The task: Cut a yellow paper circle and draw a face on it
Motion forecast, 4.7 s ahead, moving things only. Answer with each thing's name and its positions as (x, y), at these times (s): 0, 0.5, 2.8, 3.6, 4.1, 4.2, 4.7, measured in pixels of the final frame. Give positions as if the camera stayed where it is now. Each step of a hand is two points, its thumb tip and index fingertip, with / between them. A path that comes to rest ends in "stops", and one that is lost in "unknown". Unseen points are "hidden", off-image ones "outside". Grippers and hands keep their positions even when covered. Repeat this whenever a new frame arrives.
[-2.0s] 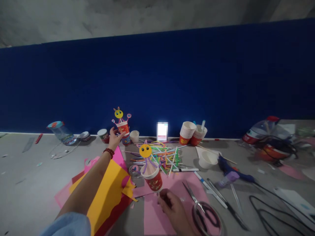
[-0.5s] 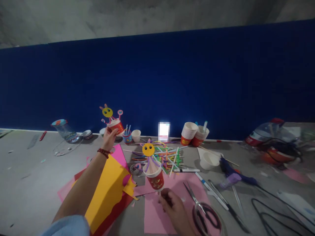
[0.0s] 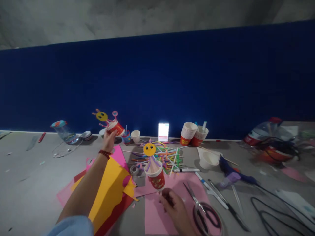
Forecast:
red cup puppet with yellow face and pink arms: (114, 127) (136, 164) (164, 197) stops
red cup puppet with orange face and purple arms: (155, 173) (165, 169) (179, 158) (177, 158) (176, 158) (178, 158) (174, 158)
small blue cup of straw pieces: (126, 137) (126, 137) (125, 133) (119, 134) stops
left hand: (117, 128)/(114, 124) (136, 169)/(135, 160) (125, 134)/(124, 132) (120, 135)/(118, 133) (135, 140)/(135, 135) (134, 140)/(134, 136) unknown
right hand: (160, 195)/(160, 198) (172, 186)/(171, 189) (179, 182)/(174, 184) (178, 182)/(172, 183) (177, 183)/(172, 185) (178, 183)/(174, 185) (176, 185)/(171, 187)

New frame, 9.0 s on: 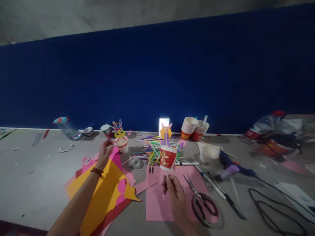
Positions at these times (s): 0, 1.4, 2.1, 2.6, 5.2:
red cup puppet with orange face and purple arms: (168, 155) (94, 123) (114, 129) (113, 129) hidden
left hand: (114, 146)/(113, 142) (105, 126)/(96, 123) (119, 137)/(115, 131) (116, 135)/(114, 129) unknown
right hand: (167, 178)/(164, 183) (154, 188)/(152, 182) (154, 187)/(152, 187) (155, 186)/(152, 187) (125, 137)/(128, 127)

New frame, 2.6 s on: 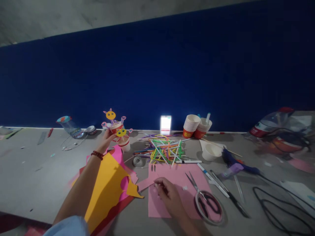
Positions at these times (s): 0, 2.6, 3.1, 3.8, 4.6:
red cup puppet with orange face and purple arms: (115, 127) hidden (111, 136) (115, 135) (116, 133)
right hand: (157, 184)/(154, 185) (127, 135)/(129, 125) (122, 137)/(120, 134) (120, 134)/(121, 134) (118, 133)/(118, 131)

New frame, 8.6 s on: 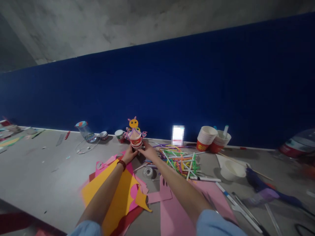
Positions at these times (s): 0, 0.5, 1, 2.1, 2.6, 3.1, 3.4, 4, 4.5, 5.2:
yellow paper sheet: (111, 195) (111, 195) (111, 195) (111, 195) (111, 195) (111, 195) (109, 200) (111, 201) (134, 219) outside
left hand: (139, 149)/(138, 143) (137, 147)/(135, 142) (140, 169)/(142, 164) (152, 211)/(154, 195) (131, 185)/(138, 178) (135, 182)/(137, 180) (131, 182)/(133, 178) (131, 181)/(131, 180) unknown
right hand: (139, 150)/(140, 142) (162, 174)/(158, 162) (196, 231)/(184, 220) (203, 221)/(197, 209) (206, 222)/(198, 210) (195, 226)/(188, 208) (190, 234)/(181, 216) (190, 233)/(184, 216) (191, 232)/(185, 218) (218, 233)/(211, 224)

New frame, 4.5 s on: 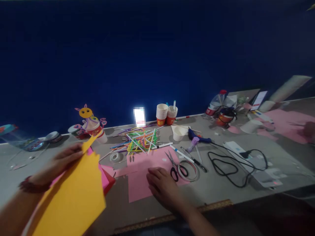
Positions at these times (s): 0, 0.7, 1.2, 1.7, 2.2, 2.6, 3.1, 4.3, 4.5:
yellow paper sheet: (98, 200) (140, 202) (141, 200) (138, 197) stops
right hand: (151, 185)/(147, 178) (169, 177)/(165, 173) (166, 179)/(162, 173) (172, 176)/(167, 171) (181, 168)/(176, 162) (185, 171)/(177, 166) (190, 177)/(181, 171) (165, 177)/(159, 175) (181, 172)/(174, 169)

